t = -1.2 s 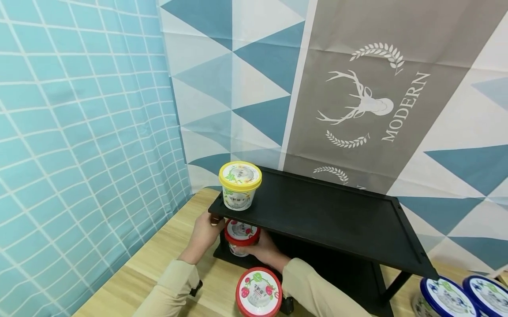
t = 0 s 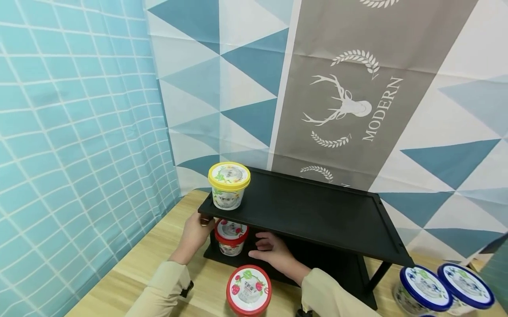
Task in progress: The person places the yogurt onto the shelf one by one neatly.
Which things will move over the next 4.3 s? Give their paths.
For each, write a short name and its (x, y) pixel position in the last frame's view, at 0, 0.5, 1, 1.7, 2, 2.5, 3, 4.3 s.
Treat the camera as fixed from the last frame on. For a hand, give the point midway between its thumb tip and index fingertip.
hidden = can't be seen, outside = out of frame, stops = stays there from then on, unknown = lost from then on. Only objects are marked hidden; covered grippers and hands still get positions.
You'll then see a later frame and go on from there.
red-lidded strawberry yogurt cup: (248, 293) (248, 293) (248, 293) (249, 292) (249, 292) (253, 294) (273, 294) (337, 275)
right hand: (249, 245) (263, 261) (267, 286) (250, 302) (245, 299) (247, 295) (267, 294) (331, 275)

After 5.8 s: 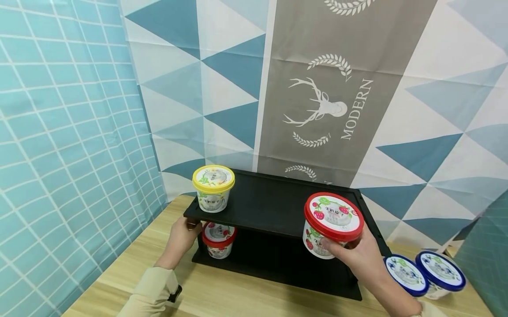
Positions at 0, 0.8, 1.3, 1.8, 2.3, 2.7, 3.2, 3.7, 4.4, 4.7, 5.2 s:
red-lidded strawberry yogurt cup: (331, 225) (327, 213) (325, 207) (322, 204) (314, 202) (308, 202) (300, 201) (295, 199) (289, 199) (285, 198) (279, 198)
right hand: (329, 225) (325, 212) (322, 205) (320, 202) (313, 201) (305, 201) (298, 201) (292, 199) (287, 198) (282, 198) (277, 196)

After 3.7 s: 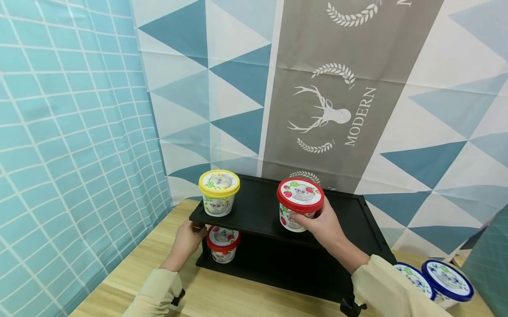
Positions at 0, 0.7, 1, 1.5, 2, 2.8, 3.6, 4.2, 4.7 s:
red-lidded strawberry yogurt cup: (299, 203) (293, 203) (289, 202) (283, 202) (276, 202) (269, 199) (262, 199) stops
right hand: (297, 203) (291, 202) (287, 202) (281, 200) (274, 200) (266, 196) (258, 196) stops

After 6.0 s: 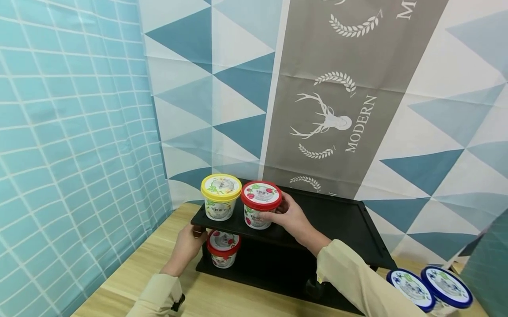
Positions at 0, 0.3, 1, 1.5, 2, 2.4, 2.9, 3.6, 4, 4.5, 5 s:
blue-lidded blueberry yogurt cup: hidden hidden outside outside outside outside outside outside outside outside (452, 291)
right hand: (264, 202) (281, 204) (359, 228) (412, 265) (447, 309) outside unknown

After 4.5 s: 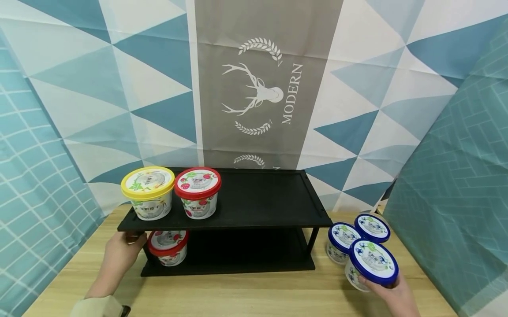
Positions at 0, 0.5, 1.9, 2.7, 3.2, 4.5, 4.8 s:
blue-lidded blueberry yogurt cup: (371, 265) (371, 242) (358, 204) (337, 196) (326, 193) (299, 190) (293, 190)
right hand: (373, 270) (373, 245) (361, 204) (340, 196) (330, 193) (300, 188) (292, 189)

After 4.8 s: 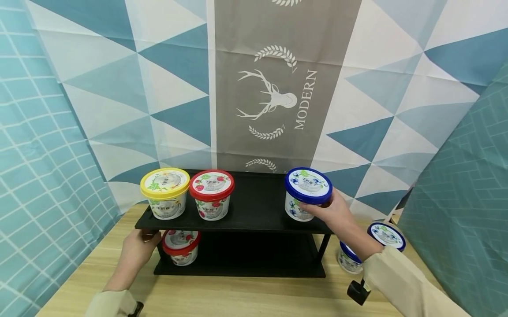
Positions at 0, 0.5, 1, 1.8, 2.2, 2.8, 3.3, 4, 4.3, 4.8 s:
blue-lidded blueberry yogurt cup: (306, 194) (297, 194) (286, 195) (273, 194) (266, 194) (263, 195) (260, 196) stops
right hand: (304, 193) (294, 193) (284, 194) (270, 192) (264, 191) (260, 192) (258, 194) (255, 195) (254, 195) (261, 196)

